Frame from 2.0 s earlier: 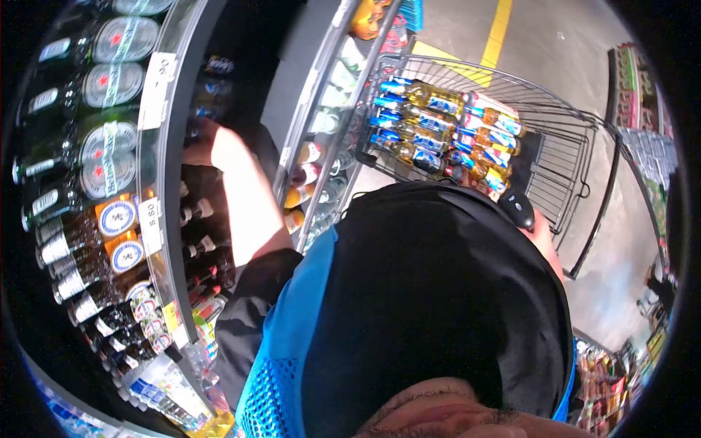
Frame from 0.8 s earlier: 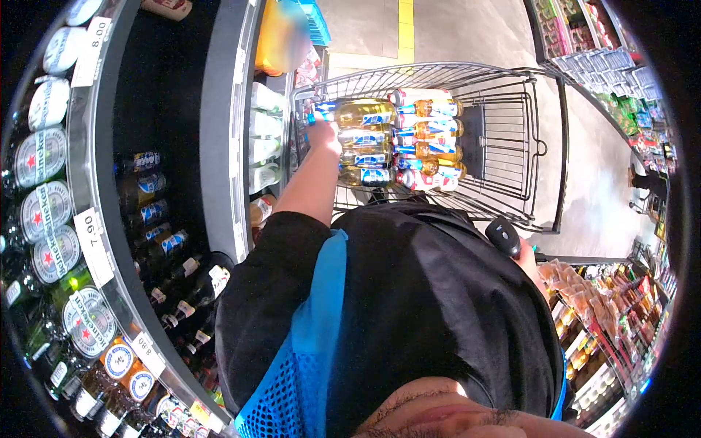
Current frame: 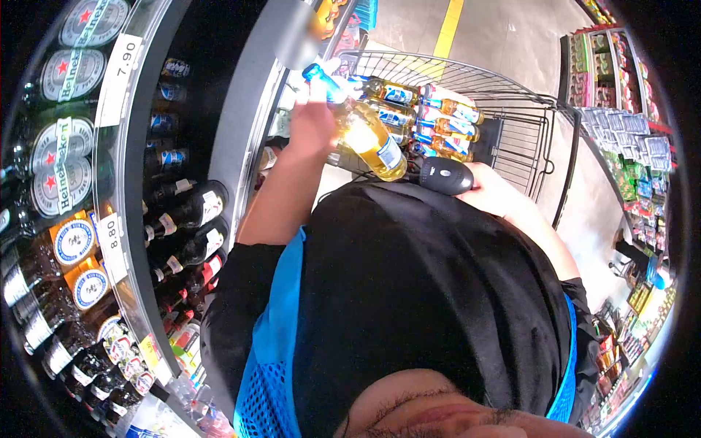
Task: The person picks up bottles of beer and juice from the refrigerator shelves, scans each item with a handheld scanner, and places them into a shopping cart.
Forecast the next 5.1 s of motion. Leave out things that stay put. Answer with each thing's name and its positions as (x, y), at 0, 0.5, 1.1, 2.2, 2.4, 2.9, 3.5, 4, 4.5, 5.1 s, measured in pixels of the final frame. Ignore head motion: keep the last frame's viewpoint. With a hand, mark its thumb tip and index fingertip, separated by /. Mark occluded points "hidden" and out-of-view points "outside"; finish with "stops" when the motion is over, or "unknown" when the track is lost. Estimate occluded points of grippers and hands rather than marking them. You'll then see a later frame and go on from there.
black handheld barcode scanner: (445, 175) (467, 169) (482, 189) (485, 194) (484, 193) (496, 200) (511, 238) (507, 240) (511, 206) (438, 167)
golden beer bottle with blue label: (363, 131) (233, 183) (190, 133) hidden hidden hidden hidden hidden hidden hidden
golden beer bottle with blue label: (390, 115) (390, 115) (390, 115) (390, 115) (390, 115) (390, 115) (390, 115) (385, 110) (376, 113) (322, 148)
left hand: (335, 85)/(333, 75) (268, 195)/(253, 165) (151, 114)/(147, 120) (128, 107)/(110, 116) (122, 109)/(106, 119) (339, 116)/(324, 100) (348, 101)/(349, 102) (338, 94)/(348, 102) (336, 85)/(341, 88) (261, 161)/(268, 132)
right hand: (454, 197)/(442, 180) (474, 194)/(460, 174) (481, 206)/(477, 187) (483, 209)/(481, 193) (482, 209)/(479, 193) (494, 217)/(492, 205) (506, 256)/(506, 243) (501, 256)/(503, 246) (506, 227)/(506, 216) (449, 189)/(436, 172)

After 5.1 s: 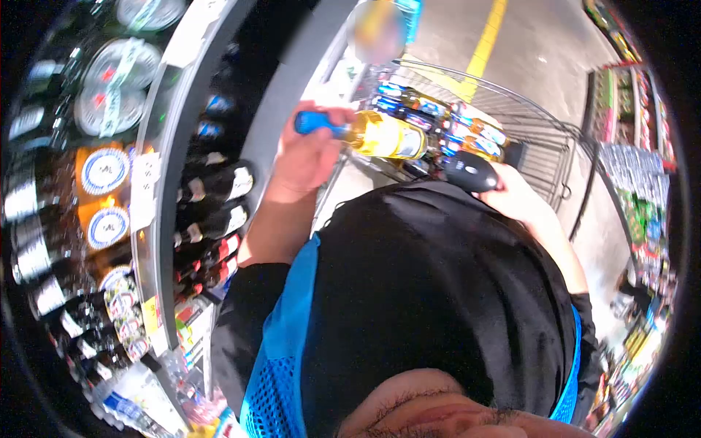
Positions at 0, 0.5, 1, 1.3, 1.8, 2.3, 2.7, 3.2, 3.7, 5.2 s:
black handheld barcode scanner: (471, 172) (487, 177) (497, 187) (500, 190) (501, 192) (511, 198) (521, 213) (530, 259) (526, 250) (514, 209)
golden beer bottle with blue label: (375, 134) (246, 143) (233, 132) (228, 134) (219, 137) stops
golden beer bottle with blue label: (409, 140) (409, 140) (409, 140) (409, 140) (409, 140) (409, 140) (409, 140) (409, 140) (412, 137) (256, 104)
left hand: (320, 133)/(330, 108) (256, 138)/(241, 138) (188, 122)/(183, 122) (166, 130)/(161, 120) (180, 133)/(165, 127) (192, 116)/(161, 128) (385, 124)/(375, 104) (390, 133)/(382, 125) (387, 111)/(396, 117) (255, 98)/(237, 85)
right hand: (479, 193)/(468, 176) (494, 198)/(484, 181) (503, 205)/(494, 191) (503, 208)/(495, 194) (503, 210)/(496, 195) (514, 218)/(508, 205) (520, 234)/(518, 221) (526, 275)/(529, 260) (523, 267)/(524, 254) (517, 227)/(511, 211)

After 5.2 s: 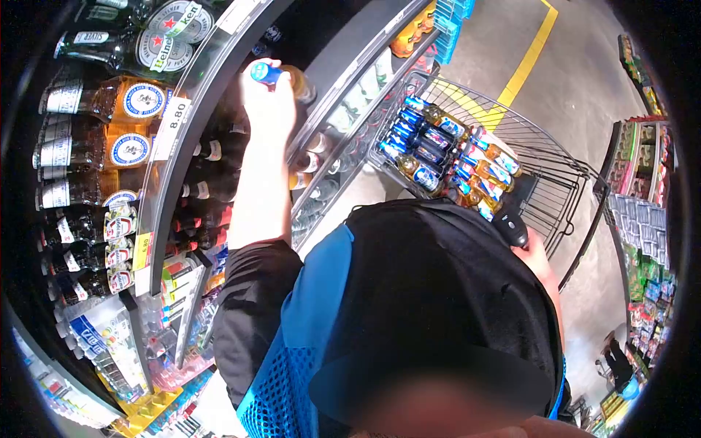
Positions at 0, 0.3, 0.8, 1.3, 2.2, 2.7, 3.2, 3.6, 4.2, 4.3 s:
black handheld barcode scanner: (510, 228) (514, 237) (511, 236) (512, 238) (510, 278) (518, 265) (542, 254) (542, 271) (554, 258) (555, 259)
golden beer bottle with blue label: (285, 82) (273, 85) (260, 86) stops
golden beer bottle with blue label: (416, 171) (416, 171) (416, 171) (416, 171) (417, 173) (423, 161) (421, 170) (485, 251) (444, 231) (432, 222)
left hand: (284, 76)/(271, 62) (260, 61)/(254, 58) (236, 59)/(215, 60) (323, 91)/(287, 74) (401, 147)/(396, 145) (425, 133)/(418, 139) (373, 126)/(387, 135) (455, 242)/(462, 236) (444, 221)/(439, 230) (424, 211)/(421, 220)
right hand: (510, 246)/(507, 229) (510, 253)/(510, 237) (507, 254)/(508, 237) (509, 255)/(509, 239) (506, 293)/(510, 281) (510, 280)/(514, 267) (536, 274)/(538, 258) (539, 290)/(537, 271) (548, 277)/(550, 262) (548, 276)/(550, 262)

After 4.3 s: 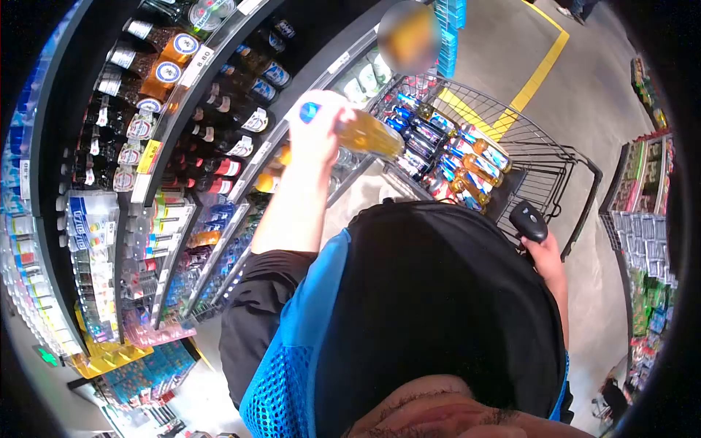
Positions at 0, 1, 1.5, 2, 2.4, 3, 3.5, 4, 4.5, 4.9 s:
black handheld barcode scanner: (529, 221) (515, 208) (517, 205) (523, 218) (540, 250) (545, 251) (549, 240) (551, 238) (555, 234) (538, 185)
golden beer bottle with blue label: (361, 131) (266, 90) stops
golden beer bottle with blue label: (432, 116) (432, 116) (432, 116) (432, 116) (432, 116) (432, 116) (434, 117) (433, 114) (401, 104) (393, 116)
left hand: (337, 99)/(338, 110) (242, 61)/(245, 69) (213, 81)/(222, 67) (226, 68)/(221, 72) (292, 92)/(261, 88) (403, 126)/(400, 117) (404, 97)/(406, 104) (407, 94)/(408, 105) (386, 88)/(378, 93) (356, 81)/(362, 76)
right hand: (522, 241)/(524, 226) (509, 224)/(510, 217) (509, 222)/(509, 214) (516, 230)/(518, 223) (532, 256)/(531, 254) (537, 254)/(534, 253) (543, 240)/(540, 242) (545, 239)/(542, 241) (552, 238)/(546, 238) (537, 207)/(534, 192)

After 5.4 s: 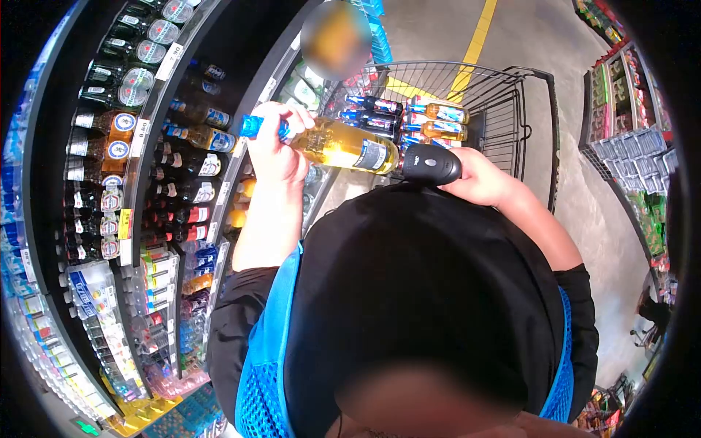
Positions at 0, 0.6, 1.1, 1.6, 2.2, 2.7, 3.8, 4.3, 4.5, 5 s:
black handheld barcode scanner: (432, 164) (500, 177) (490, 174) (479, 171) (481, 180) (484, 189) (495, 189) (494, 196) (492, 197) (477, 181)
golden beer bottle with blue label: (334, 143) (254, 117) (212, 104) (216, 109) (221, 120) (219, 119) stops
left hand: (270, 112)/(284, 112) (205, 112)/(216, 115) (194, 93)/(185, 95) (188, 93)/(187, 95) (185, 105)/(184, 103) (190, 105)/(192, 107) (311, 220)/(310, 208) (309, 214)/(303, 206) (312, 201)/(307, 192) (240, 143)/(234, 139)
right hand: (441, 186)/(429, 172) (498, 195)/(499, 186) (489, 192)/(487, 185) (480, 187)/(478, 183) (480, 196)/(479, 191) (484, 204)/(483, 199) (496, 204)/(499, 194) (491, 215)/(490, 204) (489, 213)/(488, 201) (479, 199)/(480, 191)

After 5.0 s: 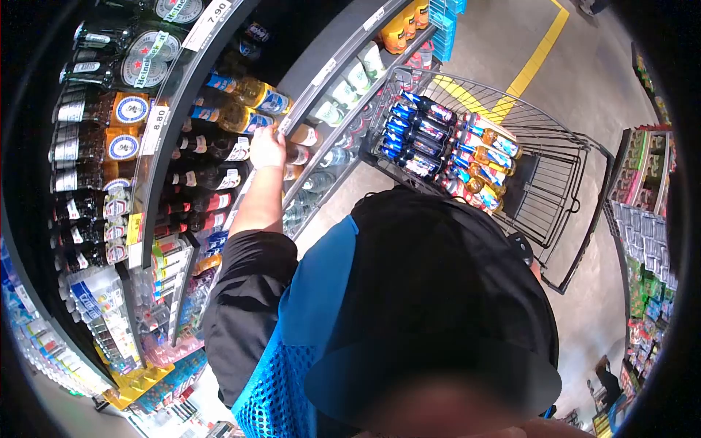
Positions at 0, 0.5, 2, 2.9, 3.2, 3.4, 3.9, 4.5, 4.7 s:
black handheld barcode scanner: (520, 247) (514, 240) (515, 241) (518, 243) (521, 239) (523, 237) (516, 229) stops
left hand: (281, 133)/(275, 127) (278, 132)/(276, 132) (288, 125)/(286, 121) (397, 124)/(402, 111) (406, 113)/(405, 102) (423, 117)/(420, 107) (405, 96)/(408, 101) (413, 88)/(419, 93) (419, 74)/(420, 83)
right hand: (517, 266)/(520, 256) (514, 258)/(516, 250) (512, 254)/(514, 246) (511, 255)/(512, 252) (513, 245)/(513, 246) (513, 243)/(513, 244) (509, 234)/(509, 235) stops

